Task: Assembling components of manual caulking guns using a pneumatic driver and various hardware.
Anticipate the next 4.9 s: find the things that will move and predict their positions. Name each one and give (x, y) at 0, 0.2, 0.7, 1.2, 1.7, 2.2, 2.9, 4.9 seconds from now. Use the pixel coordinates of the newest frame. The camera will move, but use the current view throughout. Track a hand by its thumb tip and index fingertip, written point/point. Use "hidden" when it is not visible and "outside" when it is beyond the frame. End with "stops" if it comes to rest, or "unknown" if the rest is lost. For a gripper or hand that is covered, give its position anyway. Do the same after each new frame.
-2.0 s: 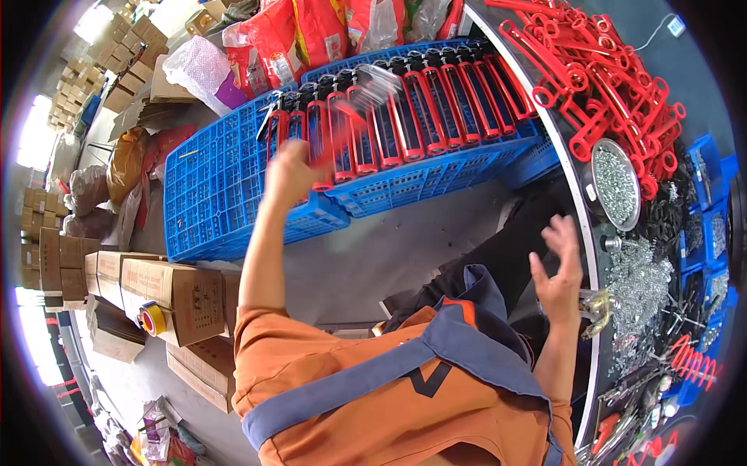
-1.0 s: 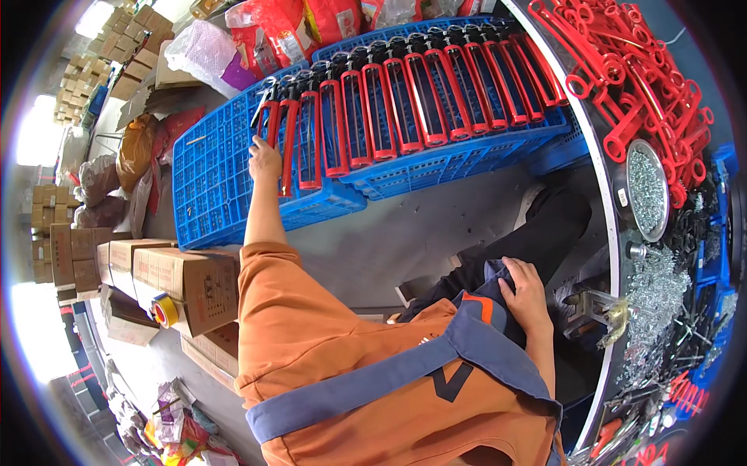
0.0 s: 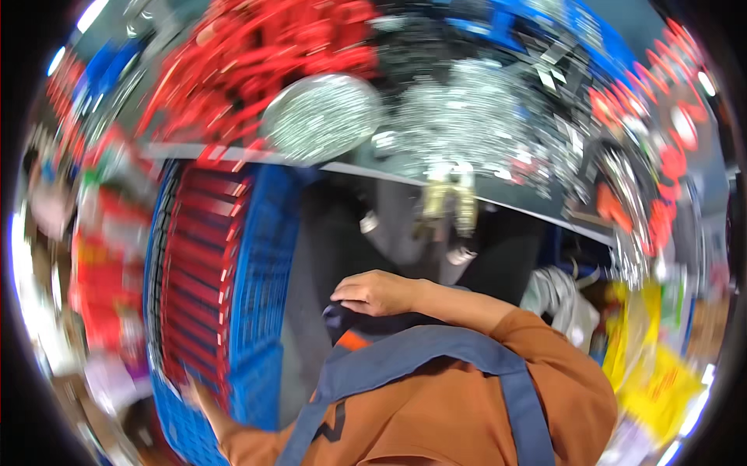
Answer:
black trigger handle assembly: hidden hidden (564, 116) (546, 163) (442, 235) (458, 223) (461, 252) (463, 243)
black ring washer: hidden hidden hidden hidden hidden hidden (473, 66) (457, 206)
left hand: (187, 372)/(181, 383) (175, 346)/(165, 348) (233, 237)/(231, 225) (379, 235)/(340, 163) (437, 215)/(450, 173) (442, 228)/(463, 198) (453, 248)/(465, 207) (280, 116)/(270, 101)
right hand: (350, 306)/(339, 297) (480, 175)/(479, 166) (568, 152)/(568, 153) (552, 178)/(556, 168) (453, 250)/(458, 245) (467, 97)/(463, 91) (476, 69)/(476, 65) (554, 162)/(556, 159)

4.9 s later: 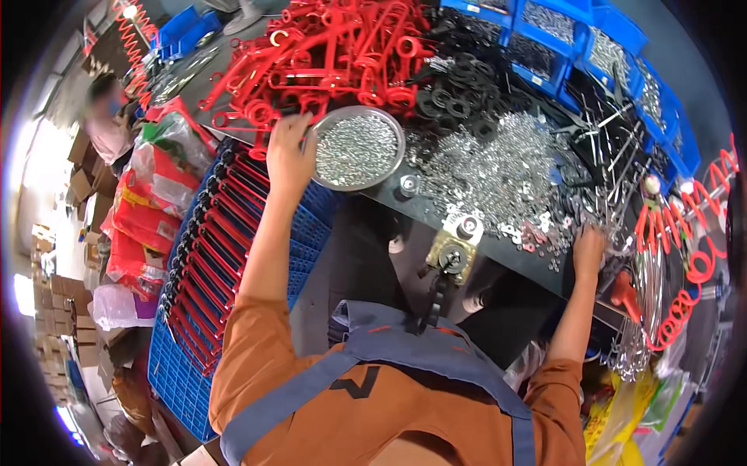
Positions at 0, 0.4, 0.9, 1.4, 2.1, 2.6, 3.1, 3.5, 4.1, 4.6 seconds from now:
red caulking gun frame: hidden hidden (258, 72) (393, 81) (479, 223) (467, 210) (463, 216) (472, 219) (464, 221) (456, 193)
round metal plate: hidden hidden (561, 260) (549, 258) (519, 256) (464, 255) (465, 255) (458, 260) stops
left hand: (319, 139)/(314, 125) (289, 121)/(287, 134) (273, 83)/(262, 83) (398, 146)/(376, 106) (448, 275)/(462, 231) (446, 279)/(444, 240) (446, 282)/(432, 234) (450, 282)/(443, 233) (451, 281)/(449, 252) (403, 234)/(400, 211)
right hand: (583, 234)/(587, 230) (587, 230)/(593, 221) (561, 250)/(563, 245) (502, 198)/(496, 192) (537, 252)/(527, 245) (474, 255)/(471, 265) (468, 263)/(472, 262) (474, 263)/(470, 255) (461, 280)/(461, 262) (556, 289)/(561, 273)

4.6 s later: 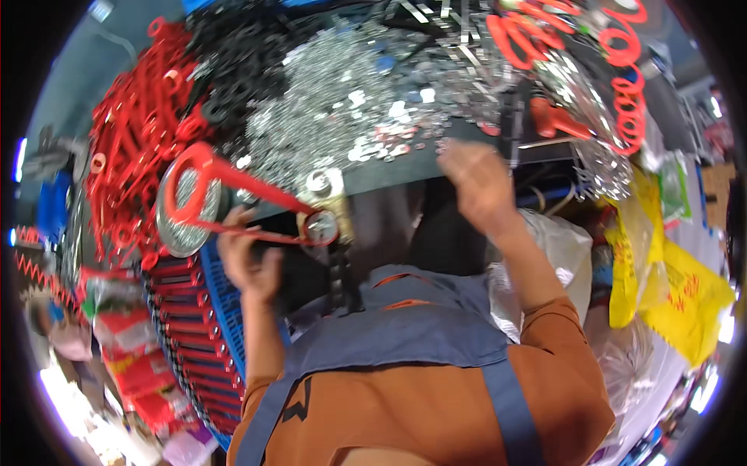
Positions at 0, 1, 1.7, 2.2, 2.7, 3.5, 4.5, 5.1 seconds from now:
red caulking gun frame: (243, 200) (243, 200) (243, 200) (243, 200) (266, 176) (292, 173) (259, 187) (259, 187)
orange pistol-grip pneumatic driver: (556, 120) (588, 181) (398, 235) (411, 246) (397, 195) (343, 193) (421, 239) (408, 236)
small silver screw: hidden hidden (307, 251) (314, 255) (341, 229) hidden hidden hidden
left hand: (272, 240)/(252, 224) (168, 205)/(165, 199) (287, 255)/(292, 248) (292, 245)/(314, 255) (345, 247)/(341, 234) (344, 242)/(341, 236) (298, 273)/(304, 258) (295, 269)/(308, 264)
right hand: (463, 173)/(454, 155) (600, 182)/(568, 167) (394, 280)/(373, 251) (405, 290)/(384, 261) (398, 238)/(376, 203) (356, 215)/(346, 202) (412, 289)/(390, 247) (401, 282)/(385, 250)

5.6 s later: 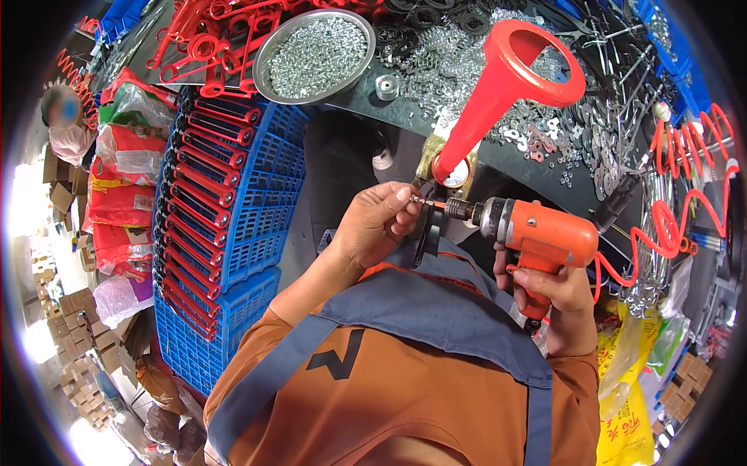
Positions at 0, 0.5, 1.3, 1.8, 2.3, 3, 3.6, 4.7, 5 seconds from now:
black trigger handle assembly: (430, 226) (430, 226) (430, 226) (430, 226) (346, 247) hidden hidden (425, 205) (416, 206)
red caulking gun frame: (495, 99) (495, 99) (506, 108) (484, 109) (183, 153) (455, 129) (503, 98) (488, 113) (475, 94)
round metal plate: (456, 174) (456, 174) (456, 174) (456, 174) (343, 199) hidden hidden (452, 163) hidden
orange pistol-grip pneumatic driver: (545, 239) (565, 243) (584, 191) (646, 222) stops
black straight pneumatic driver: (616, 203) (616, 203) (616, 203) (616, 203) (616, 203) (616, 203) (616, 203) (616, 182) (628, 174)
steel plunger rod: hidden hidden hidden (617, 227) (419, 220) (439, 166) hidden hidden hidden
small silver screw: (419, 199) (455, 197) hidden hidden hidden hidden hidden hidden hidden
silver plunger disc: hidden hidden hidden hidden hidden hidden hidden (413, 100) (445, 84)
left hand: (403, 186)/(410, 198) (420, 189)/(420, 188) (455, 191)/(443, 142) (406, 122)/(420, 76) (97, 209)/(199, 67) (417, 188)/(459, 141) (469, 157)/(478, 125) (458, 132)/(458, 114) (464, 121)/(470, 119)
right hand: (519, 274)/(509, 231) (533, 276)/(533, 226) (575, 236)/(559, 197) (647, 227)/(650, 219) (459, 236)/(464, 223) (457, 139)/(472, 123) (488, 126)/(493, 98) (598, 164)/(611, 155) (609, 157)/(621, 153)

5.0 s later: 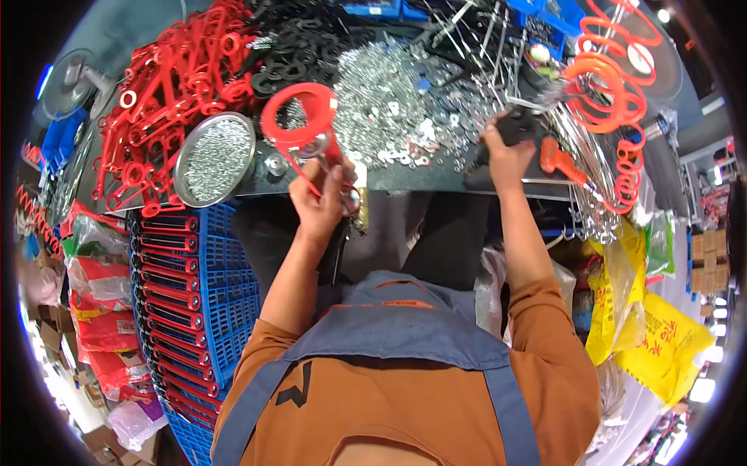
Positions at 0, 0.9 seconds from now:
red caulking gun frame: (313, 146) (342, 134)
black straight pneumatic driver: (509, 130) (234, 39)
left hand: (336, 165)/(343, 161) (360, 167)/(356, 158)
right hand: (486, 126)/(496, 116) (243, 30)/(255, 20)

